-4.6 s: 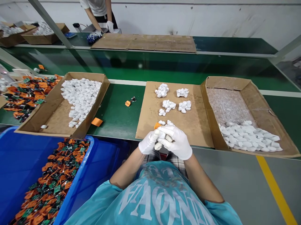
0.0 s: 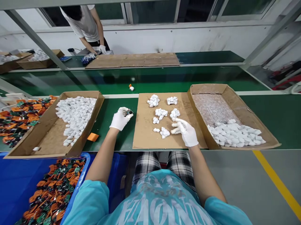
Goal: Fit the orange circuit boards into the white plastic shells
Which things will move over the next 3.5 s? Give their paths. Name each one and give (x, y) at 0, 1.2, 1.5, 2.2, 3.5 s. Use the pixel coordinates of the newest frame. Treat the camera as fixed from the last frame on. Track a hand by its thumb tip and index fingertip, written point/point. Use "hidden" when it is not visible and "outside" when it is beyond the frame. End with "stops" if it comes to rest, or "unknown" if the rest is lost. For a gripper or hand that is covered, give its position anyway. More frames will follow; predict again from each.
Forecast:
orange circuit board: (127, 112) (157, 144) (156, 142) (151, 138) (152, 130)
white plastic shell: hidden (161, 137) (159, 135) (160, 135) (156, 140)
left hand: (132, 115)/(129, 111) (160, 138)/(155, 135) (155, 132)/(154, 132) (154, 135)/(158, 132) (153, 135)/(161, 147)
right hand: (178, 122)/(174, 119) (158, 136)/(155, 133) (157, 139)/(154, 131) (158, 136)/(155, 128) (153, 145)/(152, 136)

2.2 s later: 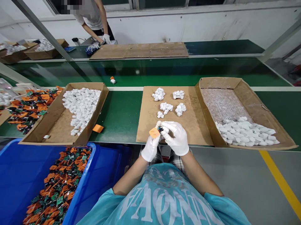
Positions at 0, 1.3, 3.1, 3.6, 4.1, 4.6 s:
orange circuit board: (156, 132) (157, 124) (150, 127) (150, 128) (145, 137) (145, 135)
white plastic shell: (165, 129) (160, 134) (156, 136) stops
left hand: (159, 129)/(162, 127) (159, 129)/(165, 142) (151, 128)/(159, 144) (151, 132)/(159, 149) (159, 132)/(160, 125) (160, 133)/(161, 137)
right hand: (163, 130)/(160, 122) (157, 139)/(156, 130) (153, 142)/(151, 133) (156, 138)/(156, 136) (157, 136)/(158, 128) (158, 139)/(155, 131)

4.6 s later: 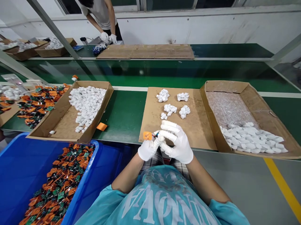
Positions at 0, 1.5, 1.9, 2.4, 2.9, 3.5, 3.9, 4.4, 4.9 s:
orange circuit board: (150, 136) (154, 131) (149, 139) (154, 130) (158, 130) (151, 127) (149, 132) (150, 119) (166, 75)
white plastic shell: (160, 137) (161, 137) (160, 135) (162, 137) (162, 136) (160, 133) (160, 133) (157, 126) (168, 78)
left hand: (164, 135)/(164, 138) (162, 134)/(168, 148) (162, 133)/(165, 131) (159, 131)/(161, 147) unknown
right hand: (162, 140)/(160, 132) (163, 139)/(158, 137) (163, 138)/(162, 131) (159, 141)/(158, 133) (162, 135)/(165, 136) (160, 137)/(160, 126) (162, 137)/(160, 129) (157, 130)/(152, 125) (164, 80)/(167, 77)

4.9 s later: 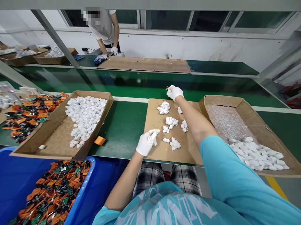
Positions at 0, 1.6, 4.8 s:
orange circuit board: (167, 89) (158, 93) hidden
white plastic shell: (169, 92) (159, 96) hidden
left hand: (158, 132)/(159, 132) (169, 140)/(166, 134) outside
right hand: (165, 93)/(168, 90) (184, 129)/(183, 126) (54, 191)/(36, 196)

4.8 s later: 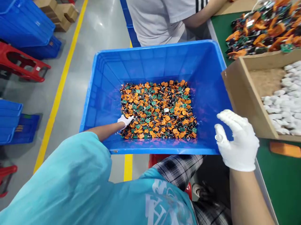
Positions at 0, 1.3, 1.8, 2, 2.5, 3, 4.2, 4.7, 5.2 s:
bunch of orange circuit boards: hidden hidden hidden (155, 119) (156, 117) (155, 118) (173, 101) hidden outside
left hand: (134, 116)/(126, 115) (130, 110)/(127, 113) unknown
right hand: (217, 126)/(215, 114) (175, 110)/(184, 109) (173, 111)/(176, 113) (168, 112)/(169, 115) (165, 113)/(167, 115) (160, 113)/(162, 112) (183, 103)/(183, 86) unknown

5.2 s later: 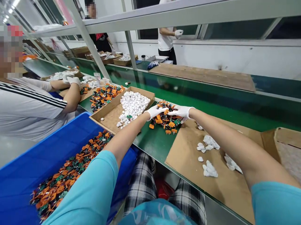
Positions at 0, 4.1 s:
left hand: (166, 106)/(165, 105) (93, 184)/(97, 185)
right hand: (165, 114)/(167, 110) (100, 178)/(107, 172)

